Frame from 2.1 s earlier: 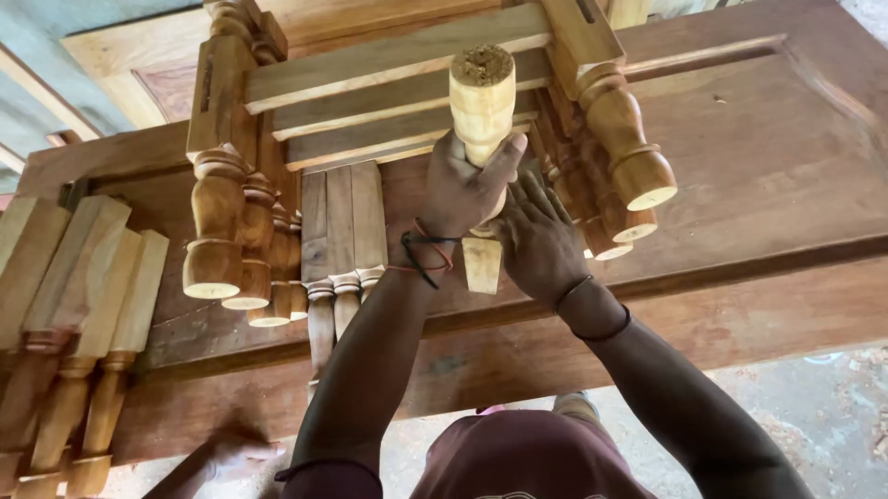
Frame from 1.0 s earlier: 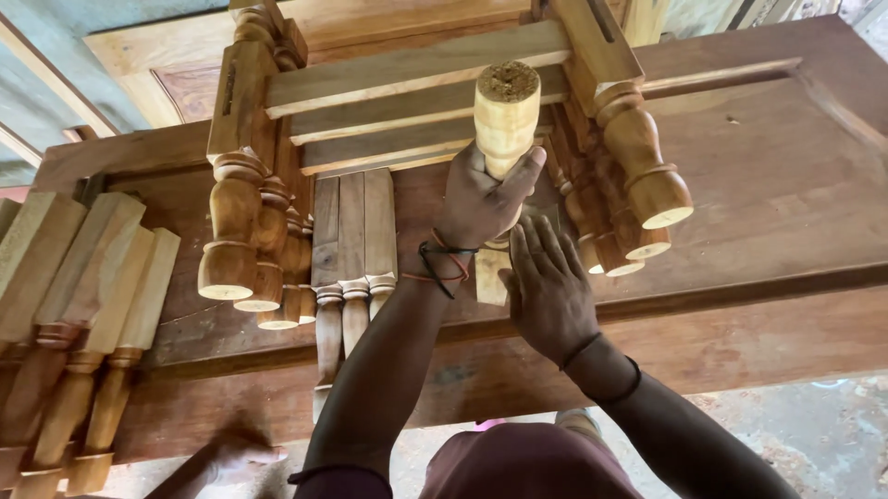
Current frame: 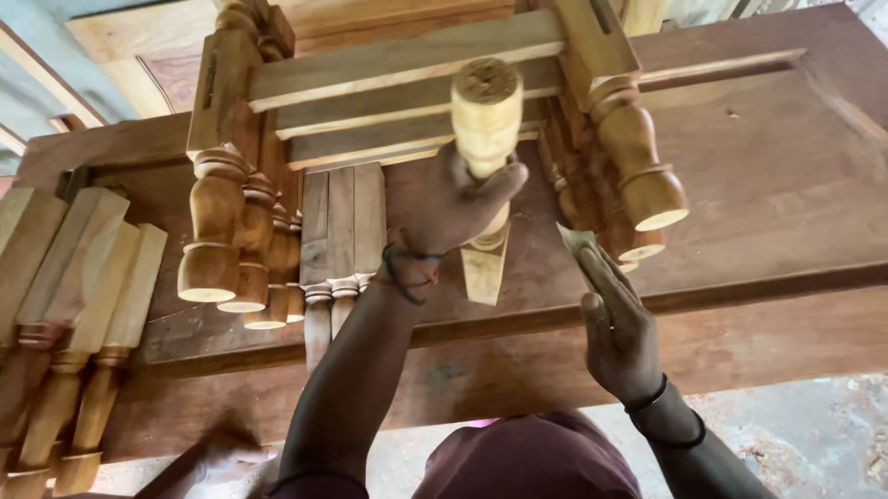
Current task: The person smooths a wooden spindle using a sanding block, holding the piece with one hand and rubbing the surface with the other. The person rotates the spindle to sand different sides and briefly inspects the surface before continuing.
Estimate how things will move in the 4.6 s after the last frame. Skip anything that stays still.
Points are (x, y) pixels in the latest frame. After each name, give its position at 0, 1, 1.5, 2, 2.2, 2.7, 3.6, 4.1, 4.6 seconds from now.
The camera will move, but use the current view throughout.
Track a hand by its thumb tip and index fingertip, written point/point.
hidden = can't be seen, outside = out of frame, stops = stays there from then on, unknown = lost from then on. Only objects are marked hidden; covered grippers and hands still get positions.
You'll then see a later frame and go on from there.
pale turned wooden spindle: (486, 173) (503, 184) (503, 184) (503, 184) (489, 183) (478, 176) (481, 180) (475, 174) (468, 184)
grey-green sandpaper sheet: (583, 249) (617, 319) (619, 329) (604, 258) (564, 203) (549, 215) (555, 202) (550, 189) (556, 183)
left hand: (522, 178)/(514, 159) (582, 331)/(577, 318) (605, 351)/(608, 339) (549, 293)/(476, 259) (528, 184)/(485, 149) (511, 153)/(482, 132) (513, 159)/(493, 144) (505, 153)/(483, 134) (494, 157)/(477, 143)
right hand: (587, 295)/(583, 252) (650, 314)/(641, 288) (648, 323)/(607, 332) (576, 276)/(574, 276) (531, 211)/(532, 226) (508, 227)/(504, 222) (510, 216)/(508, 207) (503, 210)/(507, 194) (514, 200)/(516, 184)

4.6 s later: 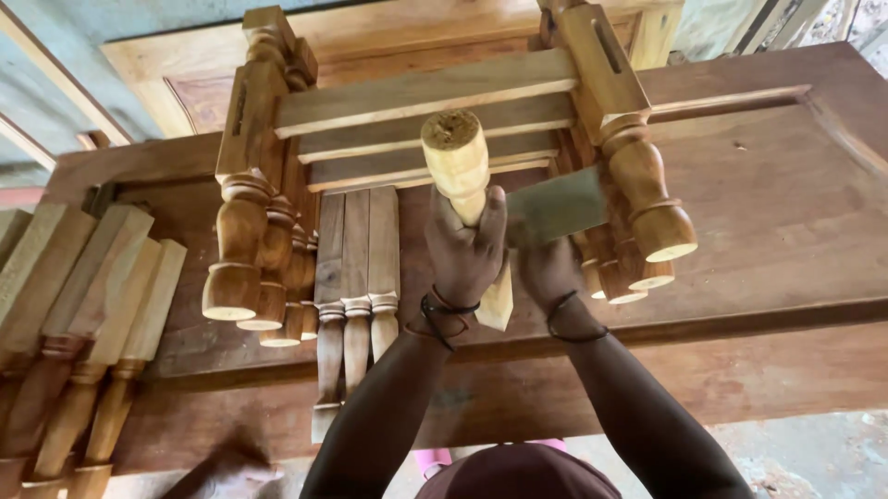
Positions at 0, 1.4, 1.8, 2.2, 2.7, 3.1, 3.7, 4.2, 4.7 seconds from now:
pale turned wooden spindle: (470, 211) (463, 201) (469, 206) (472, 209) (469, 220) (474, 235) stops
grey-green sandpaper sheet: (554, 208) (538, 226) (541, 246) (546, 234) (542, 231) (548, 258) (544, 183) (549, 243) (546, 234)
left hand: (495, 187)/(479, 174) (498, 186)/(466, 167) (504, 188)/(474, 170) (503, 192)/(480, 171) (505, 205)/(492, 202) (506, 219)/(497, 221) (508, 232)/(502, 231) (506, 224)/(501, 228) (507, 224)/(504, 233)
right hand: (514, 224)/(515, 209) (499, 234)/(502, 222) (501, 242)/(505, 231) (508, 249)/(503, 232) (499, 240)/(500, 222) (507, 267)/(509, 243) (504, 220)/(503, 207) (513, 269)/(508, 264) (505, 261)/(504, 252)

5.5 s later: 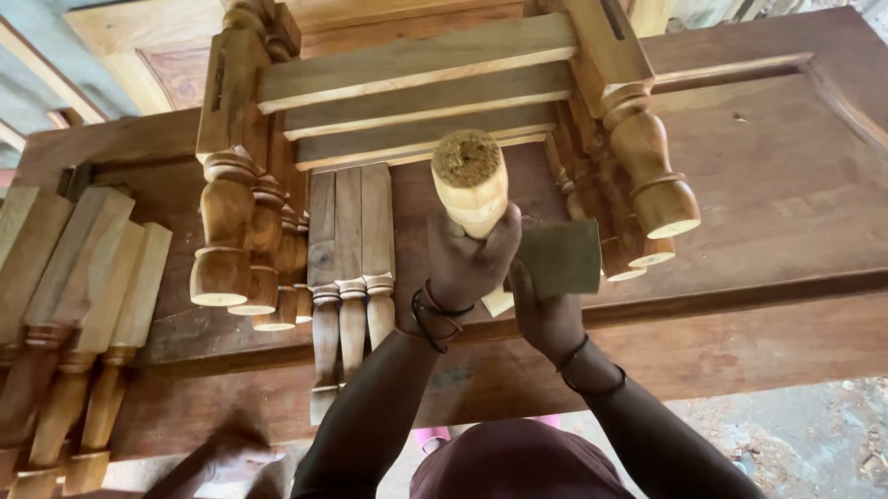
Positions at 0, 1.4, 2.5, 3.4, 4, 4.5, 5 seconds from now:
pale turned wooden spindle: (479, 219) (477, 218) (476, 206) (487, 199) (479, 199) (479, 195) (474, 195)
grey-green sandpaper sheet: (556, 259) (554, 226) (559, 232) (564, 227) (557, 201) (561, 242) (579, 213)
left hand: (517, 207)/(512, 218) (514, 211)/(507, 215) (509, 191)/(508, 200) (516, 183)/(511, 186) (508, 176)/(496, 172) stops
right hand: (516, 261)/(517, 235) (515, 254)/(513, 248) (520, 250)/(523, 235) (523, 237)/(525, 236) (518, 224)/(516, 225) (520, 246)/(522, 230) (546, 228)/(539, 221)

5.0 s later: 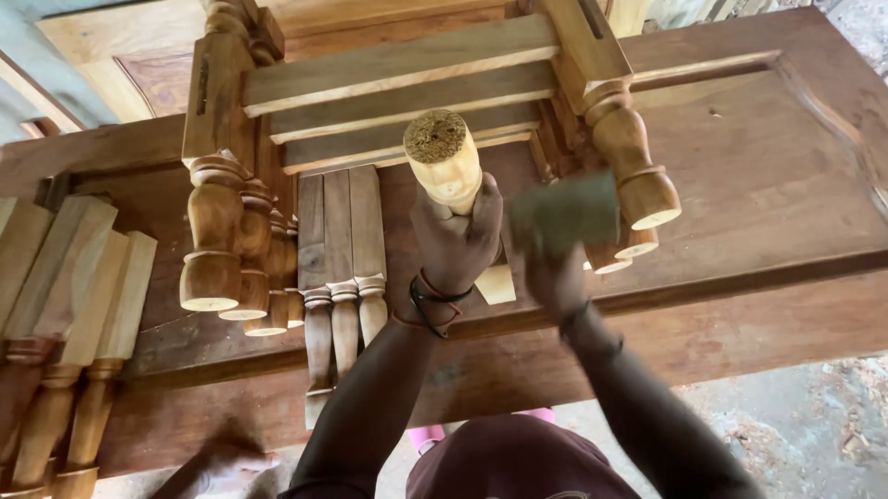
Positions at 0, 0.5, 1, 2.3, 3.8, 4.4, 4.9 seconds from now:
pale turned wooden spindle: (459, 198) (465, 209) (456, 212) (469, 220) (468, 216) (483, 230) (490, 231)
grey-green sandpaper sheet: (562, 213) (547, 260) (560, 240) (541, 207) (560, 246) (559, 252) (556, 227)
left hand: (488, 182)/(483, 177) (497, 192)/(488, 185) (488, 203)/(486, 206) (499, 204)/(501, 204) (505, 215)/(496, 207) (515, 227)/(514, 223) (524, 232)/(516, 225)
right hand: (531, 229)/(523, 223) (513, 267)/(513, 257) (527, 250)/(520, 244) (506, 238)/(507, 220) (521, 257)/(513, 248) (522, 247)/(521, 227) (520, 245)/(518, 227)

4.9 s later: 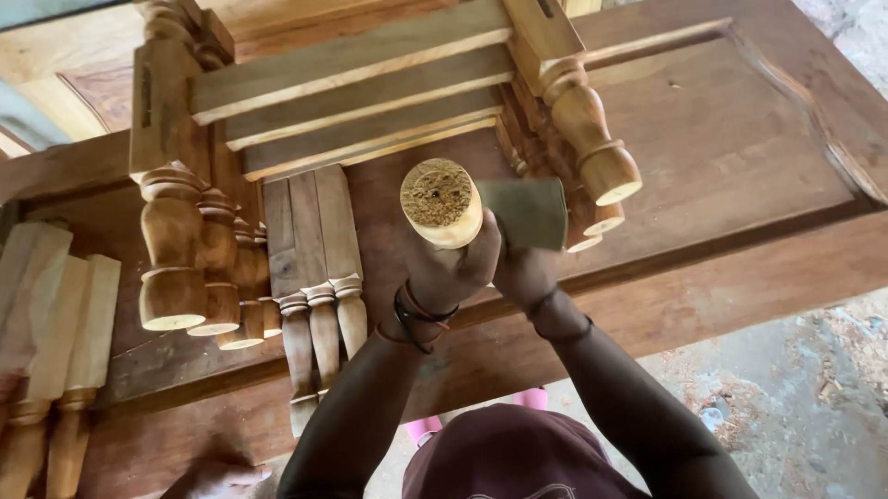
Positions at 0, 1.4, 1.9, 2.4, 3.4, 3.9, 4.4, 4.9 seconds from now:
pale turned wooden spindle: (455, 222) (434, 218) (438, 213) (450, 207) (443, 206) (440, 201) stops
grey-green sandpaper sheet: (523, 213) (542, 207) (524, 218) (533, 231) (529, 226) (520, 204) (520, 221) (529, 204)
left hand: (488, 219)/(480, 213) (466, 212)/(460, 193) (472, 207)/(470, 198) (481, 201)/(474, 195) (473, 196)/(468, 192) (470, 195)/(461, 191) (472, 191)/(463, 185) (475, 190)/(452, 178)

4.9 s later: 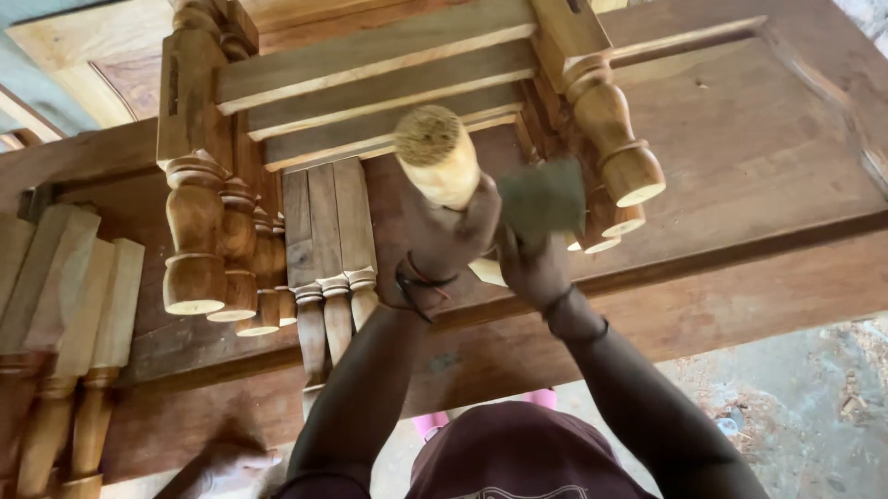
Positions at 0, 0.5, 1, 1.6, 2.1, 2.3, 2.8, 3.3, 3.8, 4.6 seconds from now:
pale turned wooden spindle: (454, 191) (436, 197) (448, 202) (448, 213) (448, 220) (441, 213) (437, 218) (419, 227) stops
grey-green sandpaper sheet: (541, 200) (531, 219) (520, 185) (546, 193) (539, 227) (522, 207) (533, 233) (532, 218) (516, 222) (542, 183)
left hand: (485, 186)/(462, 173) (473, 184)/(466, 184) (481, 193)/(470, 188) (484, 206)/(474, 197) (485, 209)/(478, 203) (480, 206)/(470, 198) (473, 205)/(464, 200) (455, 217)/(442, 204) (457, 219)/(442, 208) (431, 214)/(418, 197)
right hand: (502, 229)/(498, 221) (498, 240)/(491, 232) (497, 219)/(507, 240) (513, 227)/(505, 222) (499, 250)/(494, 248) (495, 236)/(496, 241) (496, 258)/(493, 247) (501, 246)/(492, 237) (485, 256)/(482, 249) (508, 219)/(505, 222)

